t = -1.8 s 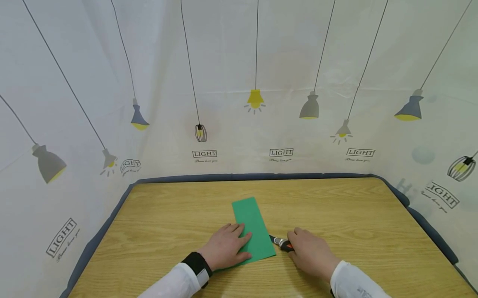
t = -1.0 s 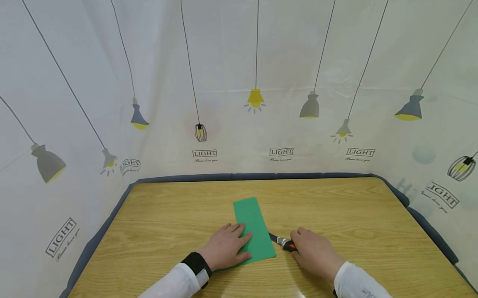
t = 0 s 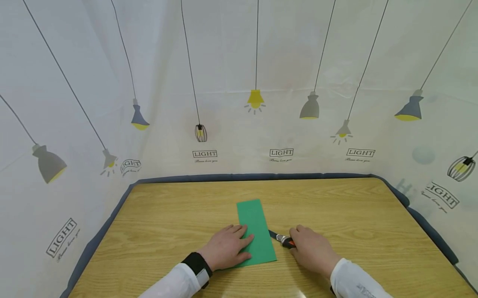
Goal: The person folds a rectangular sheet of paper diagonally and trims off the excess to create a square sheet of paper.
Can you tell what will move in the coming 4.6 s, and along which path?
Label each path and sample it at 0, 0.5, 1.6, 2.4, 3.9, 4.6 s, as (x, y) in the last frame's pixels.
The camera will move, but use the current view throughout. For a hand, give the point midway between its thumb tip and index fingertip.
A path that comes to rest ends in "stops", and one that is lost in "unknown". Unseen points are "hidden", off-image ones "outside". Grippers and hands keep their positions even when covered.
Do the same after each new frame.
black and orange utility knife: (293, 244) (297, 244) (284, 237) (294, 238) (282, 231) (290, 231)
right hand: (290, 242) (293, 242) (282, 235) (290, 234) (281, 229) (287, 229)

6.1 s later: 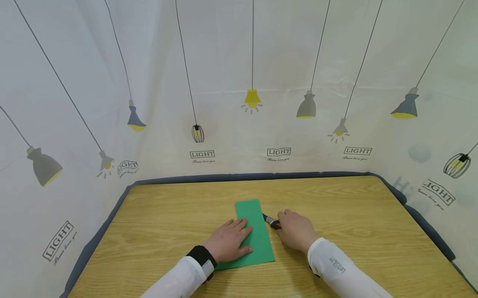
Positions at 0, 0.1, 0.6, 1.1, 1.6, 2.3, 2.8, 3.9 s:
black and orange utility knife: (279, 226) (280, 226) (285, 227) (281, 229) (280, 228) (286, 227) (279, 224) (291, 222)
right hand: (278, 224) (279, 224) (282, 225) (279, 226) (278, 225) (283, 225) (278, 221) (288, 219)

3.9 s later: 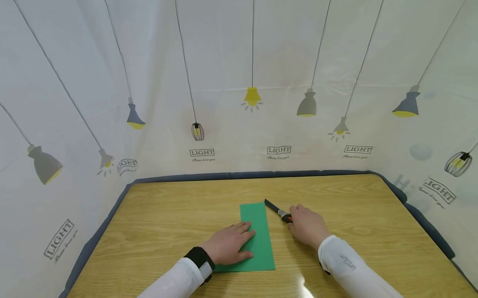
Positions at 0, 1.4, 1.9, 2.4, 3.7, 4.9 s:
black and orange utility knife: (291, 220) (338, 222) (339, 223) stops
narrow green paper strip: (257, 235) (257, 235) (257, 235) (257, 235) (264, 235) (303, 235)
right hand: (288, 218) (334, 219) (332, 219) (273, 226) (261, 237) (279, 226)

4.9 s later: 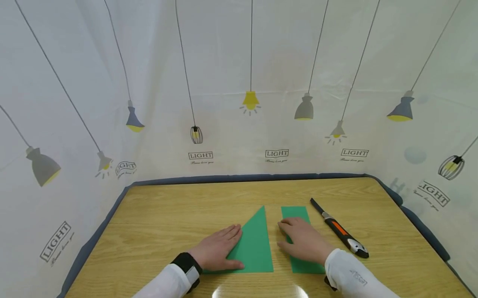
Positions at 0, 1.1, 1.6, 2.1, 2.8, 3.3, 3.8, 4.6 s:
large green paper sheet: hidden (248, 246) (254, 234) (253, 230) (249, 236) (247, 239) stops
right hand: (277, 228) (259, 222) (271, 212) (273, 210) (278, 226) (279, 232) (278, 232) (260, 224)

